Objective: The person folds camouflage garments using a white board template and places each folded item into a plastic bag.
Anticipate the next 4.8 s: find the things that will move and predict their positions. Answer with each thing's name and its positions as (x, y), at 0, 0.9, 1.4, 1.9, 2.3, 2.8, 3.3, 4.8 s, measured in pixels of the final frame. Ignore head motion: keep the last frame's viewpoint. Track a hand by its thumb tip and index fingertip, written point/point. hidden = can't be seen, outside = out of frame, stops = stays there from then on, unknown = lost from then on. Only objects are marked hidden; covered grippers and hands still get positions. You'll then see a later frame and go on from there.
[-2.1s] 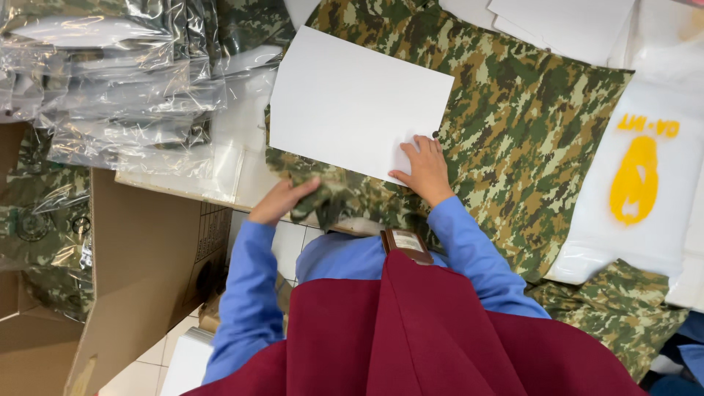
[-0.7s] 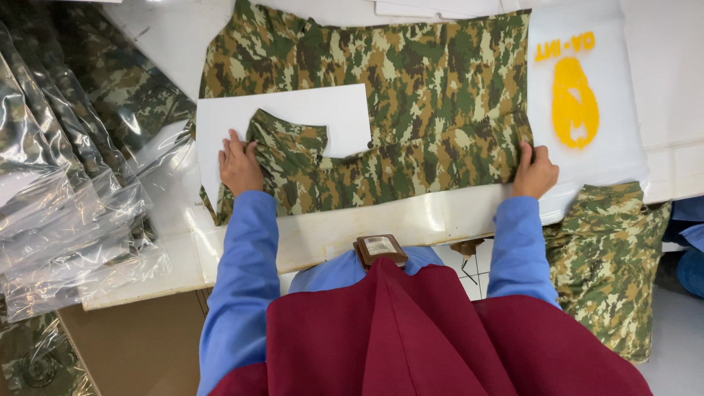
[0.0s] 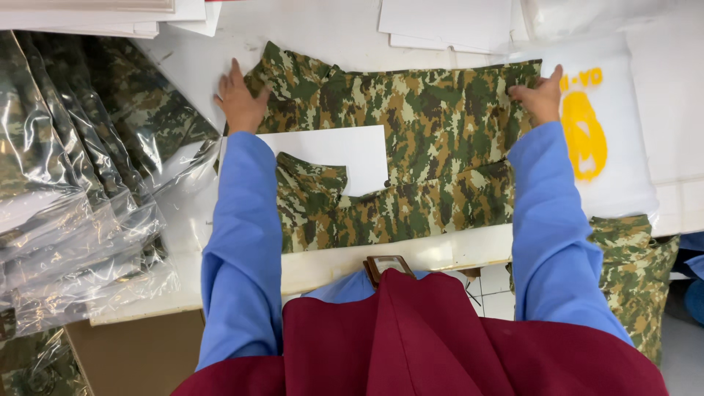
camouflage T-shirt: (396, 154) (403, 192) (419, 183) (418, 181) (416, 179) (416, 179) (421, 182) (420, 171)
left hand: (275, 84)/(232, 54) (268, 203)/(268, 212) (290, 209)/(271, 170) (265, 151)/(269, 131) (264, 145)/(266, 131) (261, 148)/(252, 131) (304, 199)/(295, 203) (296, 195)/(290, 199)
right hand: (508, 93)/(565, 65) (541, 165)/(559, 168) (408, 148)/(424, 130) (326, 175)/(338, 148) (337, 153)/(346, 126) (353, 228)/(342, 209) (309, 208)/(309, 203) unknown

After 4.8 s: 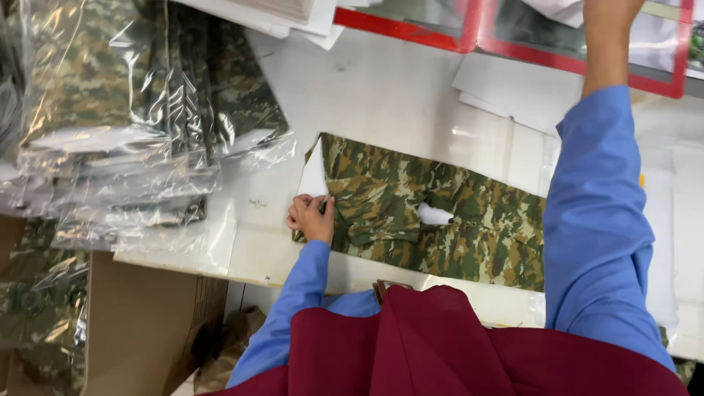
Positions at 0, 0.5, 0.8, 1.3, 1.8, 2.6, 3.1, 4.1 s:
camouflage T-shirt: (453, 218) (450, 219) (453, 219) (455, 220) (453, 222) (367, 205) (358, 189) (363, 172)
white folding board: (376, 201) (376, 201) (376, 201) (376, 201) (376, 201) (376, 201) (350, 192) (366, 176)
left hand: (334, 204)/(327, 206) (333, 204)/(325, 203) (334, 204)/(326, 203) (333, 203)/(325, 203) (329, 202)/(322, 202) (323, 209)/(319, 188) (308, 236)/(290, 227) (425, 264)/(423, 222)

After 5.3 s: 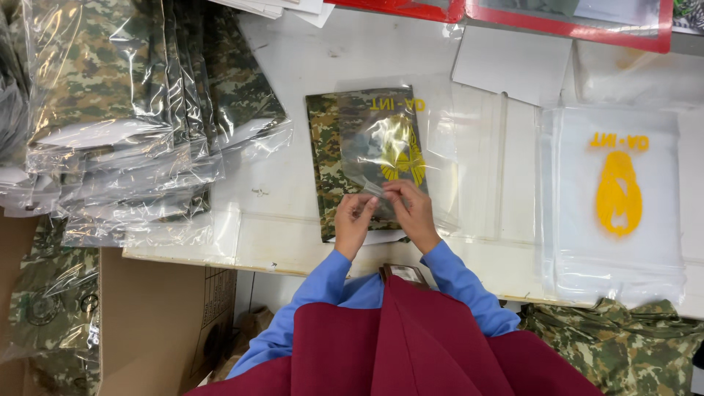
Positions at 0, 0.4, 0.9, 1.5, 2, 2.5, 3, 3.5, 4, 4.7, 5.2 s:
clear plastic bag with yellow emblem: (398, 148) (397, 154) (378, 153) (363, 135) (367, 56) (341, 52) (348, 34) (346, 45) (326, 76) (340, 67) (358, 62)
left hand: (375, 203)/(375, 206) (384, 216)/(366, 226) (321, 225)/(312, 207) (307, 219)/(321, 217) (282, 121)/(287, 92) (304, 122)/(303, 99) (312, 88)/(315, 66) (317, 117)/(315, 93) (314, 195)/(325, 182) (417, 108)/(426, 80) (325, 135)/(306, 118)
right hand: (385, 202)/(384, 195) (387, 204)/(380, 204) (426, 217)/(415, 203) (427, 193)/(411, 200) (438, 109)/(442, 75) (402, 92)/(401, 85) (394, 72)/(390, 67) (409, 105)/(399, 101) (423, 122)/(403, 117) (412, 129)/(419, 122) (434, 120)/(435, 111)

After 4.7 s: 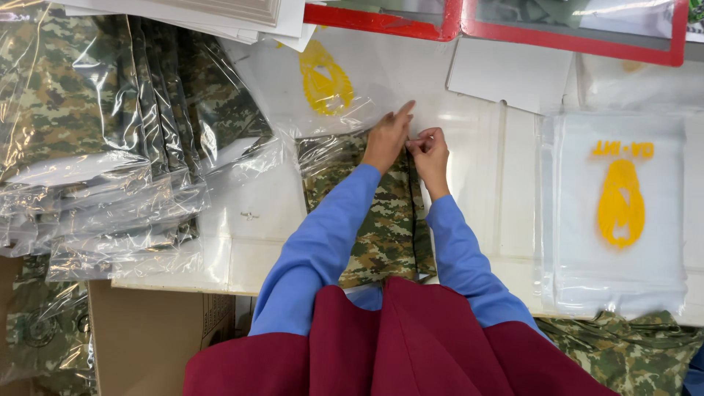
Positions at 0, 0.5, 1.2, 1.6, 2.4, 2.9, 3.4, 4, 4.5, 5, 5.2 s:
camouflage T-shirt: (376, 209) (376, 209) (376, 209) (380, 216) (271, 378) outside outside outside hidden hidden hidden
white folding board: hidden hidden hidden (384, 197) (173, 187) outside outside outside hidden hidden hidden
clear plastic bag with yellow emblem: (328, 88) (347, 80) (369, 164) (383, 197) (273, 358) outside outside outside hidden hidden hidden
left hand: (412, 125)/(421, 98) (316, 154)/(295, 138) (325, 256)/(324, 254) (328, 269)/(314, 255) outside outside outside/(1, 196) (200, 239)/(199, 234) (400, 336)/(401, 319) (442, 366)/(440, 347) (465, 371)/(461, 350)
right hand: (407, 145)/(414, 137) (431, 135)/(431, 124) (434, 240)/(436, 232) (444, 264)/(447, 254) (333, 158)/(319, 133) (77, 177)/(61, 168) (80, 205)/(63, 176) (320, 299)/(319, 289) (526, 351)/(530, 344) (649, 353)/(646, 357) (648, 376)/(644, 373)

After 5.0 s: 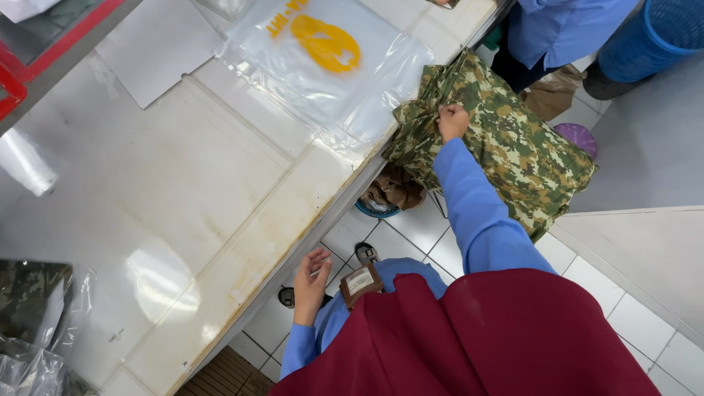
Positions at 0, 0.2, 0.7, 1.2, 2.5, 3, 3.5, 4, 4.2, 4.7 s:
camouflage T-shirt: (495, 143) (491, 143) (483, 142) (480, 149) (179, 202) (182, 203) (211, 180) (200, 179) (194, 178) (195, 187)
green thread snips with braided cord: hidden hidden hidden hidden hidden hidden hidden hidden (275, 46) (221, 138)
left hand: (330, 267)/(324, 257) (338, 252)/(331, 243) (432, 200)/(434, 179) (477, 138)/(471, 123) (105, 205)/(91, 206) (152, 177)/(146, 176) (154, 143)/(165, 142) (158, 120)/(162, 120) (154, 123)/(164, 125) (172, 141)/(182, 145)
right hand: (438, 102)/(444, 106) (453, 114)/(452, 116) (475, 122)/(486, 104) (471, 127)/(468, 123) (93, 225)/(76, 196) (127, 163)/(128, 161) unknown

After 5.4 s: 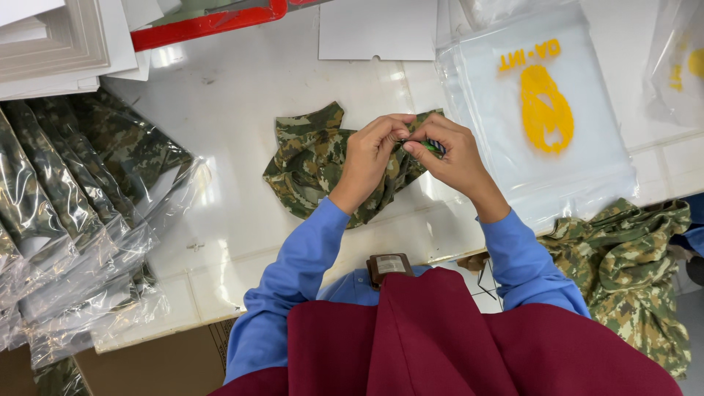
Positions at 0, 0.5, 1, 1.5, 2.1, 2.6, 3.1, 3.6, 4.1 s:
camouflage T-shirt: (350, 165) (347, 160) (346, 160) (351, 161) (344, 166) (309, 306) (312, 80) (350, 174) (344, 172)
green thread snips with braided cord: (427, 147) (425, 146) (418, 152) outside stops
left hand: (402, 133)/(408, 144) (402, 129)/(406, 139) (400, 134)/(401, 142) (214, 290)/(230, 294) (321, 196)/(285, 157) outside/(109, 389) unknown
right hand: (408, 149)/(411, 151) (408, 145)/(411, 152) (408, 143)/(411, 153) outside (334, 161)/(346, 161) (537, 202)/(515, 197) (618, 158)/(573, 132) (427, 227)/(432, 190) (366, 218)/(375, 178)

